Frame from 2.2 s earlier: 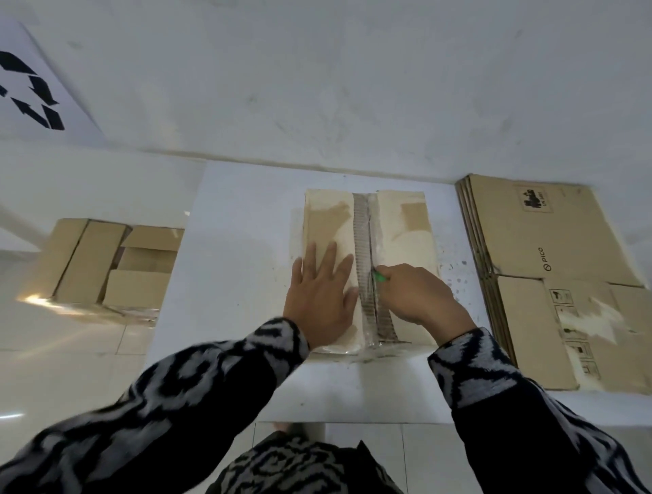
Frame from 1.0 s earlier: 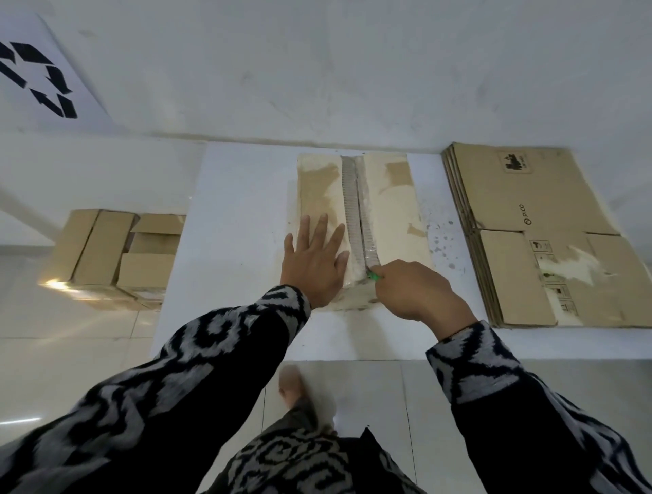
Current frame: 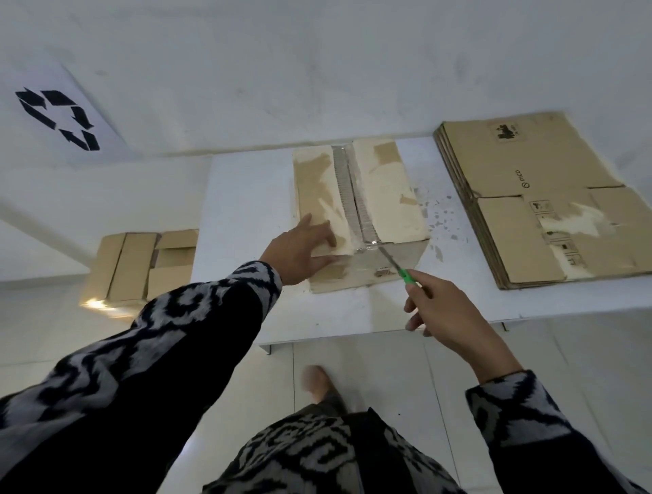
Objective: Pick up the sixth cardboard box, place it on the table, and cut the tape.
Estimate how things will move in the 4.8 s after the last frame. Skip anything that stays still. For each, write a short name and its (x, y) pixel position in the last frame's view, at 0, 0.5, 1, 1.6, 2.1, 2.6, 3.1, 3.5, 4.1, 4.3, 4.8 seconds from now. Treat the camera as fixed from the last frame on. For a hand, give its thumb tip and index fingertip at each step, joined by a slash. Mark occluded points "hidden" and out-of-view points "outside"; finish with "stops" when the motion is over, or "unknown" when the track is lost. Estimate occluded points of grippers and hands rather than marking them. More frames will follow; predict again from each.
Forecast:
worn brown cardboard box: (357, 212) (360, 215) (359, 215) (361, 213) (362, 193) (361, 184) (359, 182) (361, 183) (362, 184) (364, 187) (364, 203)
green utility knife: (406, 277) (391, 288) (387, 280) (398, 274) (398, 220) (386, 186) (380, 177) (402, 175) (435, 171) (427, 171) (423, 270)
left hand: (336, 255)/(330, 243) (339, 245)/(329, 243) (335, 250)/(328, 247) (337, 240)/(328, 242) (335, 183)/(327, 190) (334, 166)/(332, 170) (332, 160)/(325, 166) (329, 167)/(322, 173) (323, 172)/(315, 177) (330, 181)/(321, 185) (339, 251)/(331, 243)
right hand: (411, 280)/(395, 270) (384, 277)/(373, 267) (384, 269)/(376, 257) (395, 263)/(384, 252) (394, 208)/(383, 199) (391, 177)/(380, 174) (391, 167)/(380, 179) (394, 158)/(395, 183) (425, 153)/(413, 164) (436, 167)/(418, 174) (422, 258)/(407, 260)

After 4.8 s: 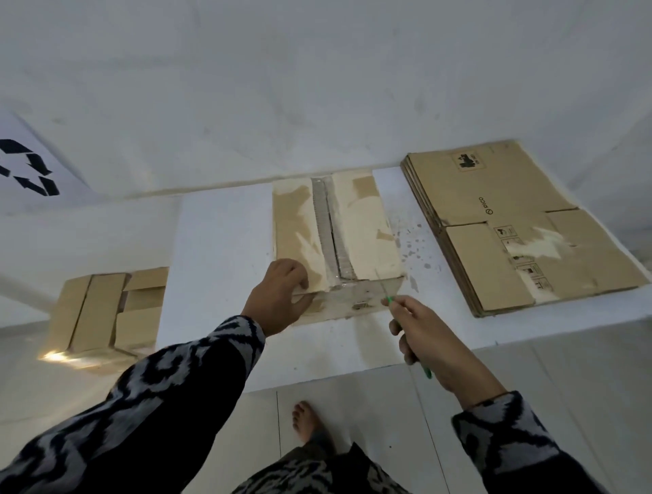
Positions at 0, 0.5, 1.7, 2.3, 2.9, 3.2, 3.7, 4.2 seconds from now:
green utility knife: (395, 313) (378, 320) (357, 319) (344, 326) (346, 330) (345, 331) (343, 329) (344, 322)
left hand: (312, 294)/(303, 287) (317, 292)/(309, 290) (317, 288)/(308, 291) (314, 288)/(307, 292) (317, 287)/(307, 292) (317, 286)/(306, 292) stops
right hand: (393, 300)/(378, 303) (382, 308)/(364, 315) (355, 296)/(341, 303) (347, 299)/(335, 308) (343, 302)/(331, 307) (344, 303)/(330, 304) (345, 301)/(332, 307) (345, 295)/(331, 295)

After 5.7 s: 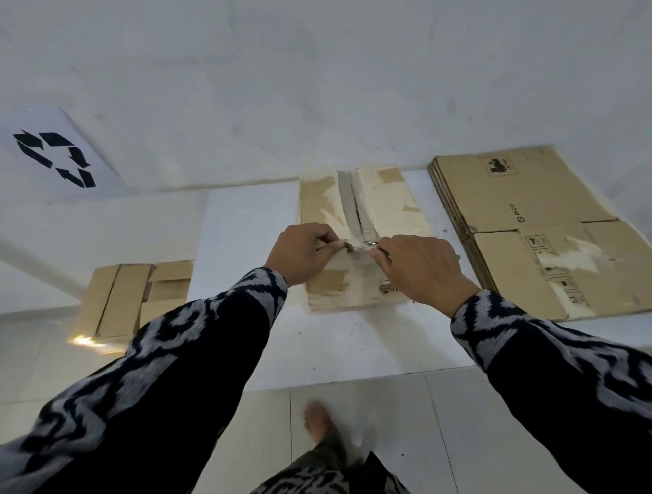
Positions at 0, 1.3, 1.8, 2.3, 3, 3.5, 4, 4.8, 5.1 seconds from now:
worn brown cardboard box: (362, 234) (364, 242) (357, 245) (338, 232) (347, 229) (347, 233) (348, 220) (343, 207) (344, 205)
green utility knife: hidden (413, 265) (439, 254) (424, 229) (422, 247) (395, 293) (376, 255) (360, 219) (352, 212)
left hand: (340, 240)/(336, 248) (344, 290)/(339, 286) (320, 282)/(321, 279) (313, 245)/(268, 227) (338, 287)/(337, 252) (347, 280)/(340, 268) (331, 229)/(328, 233) (317, 207)/(318, 206) (317, 208)/(319, 206)
right hand: (373, 243)/(392, 260) (392, 276)/(402, 255) (413, 248)/(417, 256) (402, 227)/(412, 243) (396, 245)/(415, 244) (402, 289)/(400, 310) (371, 246)/(376, 261) (358, 208)/(362, 223) (362, 209)/(363, 225)

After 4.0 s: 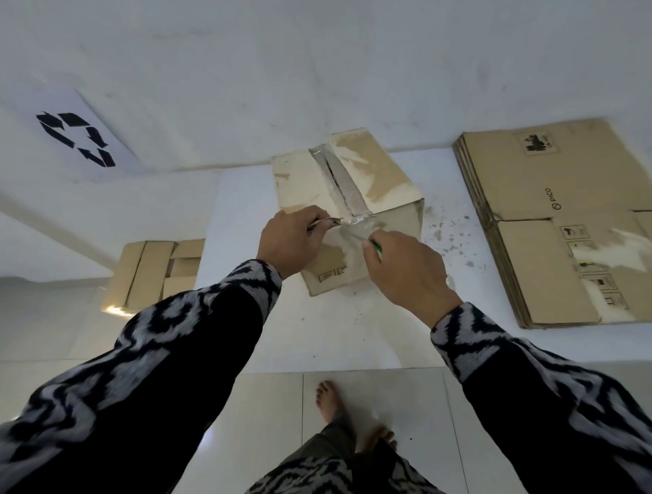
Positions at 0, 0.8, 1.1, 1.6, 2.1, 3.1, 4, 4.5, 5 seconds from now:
worn brown cardboard box: (348, 207) (343, 193) (344, 191) (349, 194) (354, 202) (354, 205) (339, 212) (333, 202) (319, 208)
green utility knife: (376, 247) (356, 202) (348, 193) (365, 197) (392, 238) (385, 249) (405, 260) (420, 154) (412, 184)
left hand: (328, 217)/(328, 220) (315, 193)/(317, 191) (315, 194)/(318, 192) (323, 196)/(327, 197) (334, 254)/(330, 244) (330, 251)/(327, 254) (277, 250)/(288, 236) (277, 210)/(256, 193) (386, 267)/(347, 232)
right hand: (371, 236)/(376, 253) (356, 195)/(362, 211) (362, 196)/(363, 213) (385, 199)/(386, 218) (397, 239)/(395, 250) (387, 242)/(392, 258) (381, 252)/(417, 275) (398, 164)/(409, 177) (384, 193)/(397, 186)

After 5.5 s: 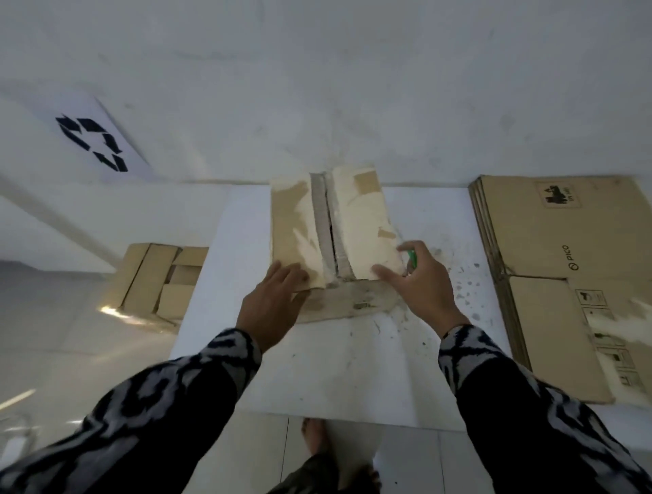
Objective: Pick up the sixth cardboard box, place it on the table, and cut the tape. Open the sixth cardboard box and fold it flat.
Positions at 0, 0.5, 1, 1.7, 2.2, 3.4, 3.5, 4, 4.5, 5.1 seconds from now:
worn brown cardboard box: (336, 242) (335, 239) (339, 243) (336, 242) (334, 242) (318, 227) (326, 229) (332, 231) (357, 225) (345, 240)
green utility knife: (413, 261) (408, 267) (371, 311) (360, 344) (438, 316) (459, 359) stops
left hand: (307, 290)/(304, 276) (309, 284)/(302, 280) (319, 282)/(317, 279) (318, 274)/(313, 279) (309, 288)/(314, 280) (327, 264)/(316, 222) (333, 269)/(328, 227) (330, 263)/(327, 222) (355, 275)/(364, 237) (290, 274)/(281, 297)
right hand: (374, 265)/(396, 253) (382, 254)/(383, 253) (364, 304)/(360, 314) (359, 301)/(341, 308) (431, 324)/(443, 306) (365, 275)/(378, 264) (372, 284)/(380, 273) (421, 283)/(423, 291) (366, 241)/(383, 207) (384, 248)/(388, 217)

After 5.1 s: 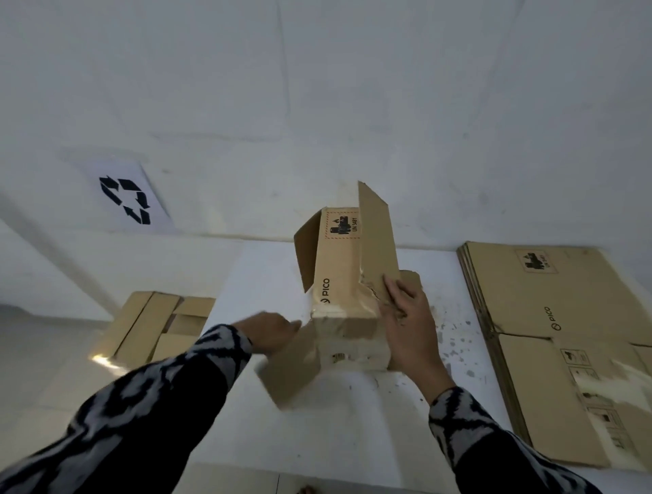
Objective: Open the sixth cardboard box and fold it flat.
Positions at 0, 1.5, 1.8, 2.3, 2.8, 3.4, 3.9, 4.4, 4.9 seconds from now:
worn brown cardboard box: (348, 290) (350, 293) (350, 291) (349, 294) (353, 290) (350, 290) (325, 323) (324, 325) (328, 320)
left hand: (298, 320)/(287, 343) (341, 286)/(314, 281) (338, 287)/(311, 308) (344, 299)/(324, 264) (345, 293)/(356, 284) (339, 286)/(317, 278) (307, 316)/(282, 307) (307, 331)/(283, 313) (307, 324)/(285, 308)
right hand: (382, 299)/(386, 271) (382, 288)/(390, 278) (372, 292)/(379, 276) (366, 288)/(369, 280) (436, 253)/(405, 278) (378, 311)/(385, 317) (344, 335)/(352, 344) (379, 285)/(367, 288) (417, 225)/(417, 233)

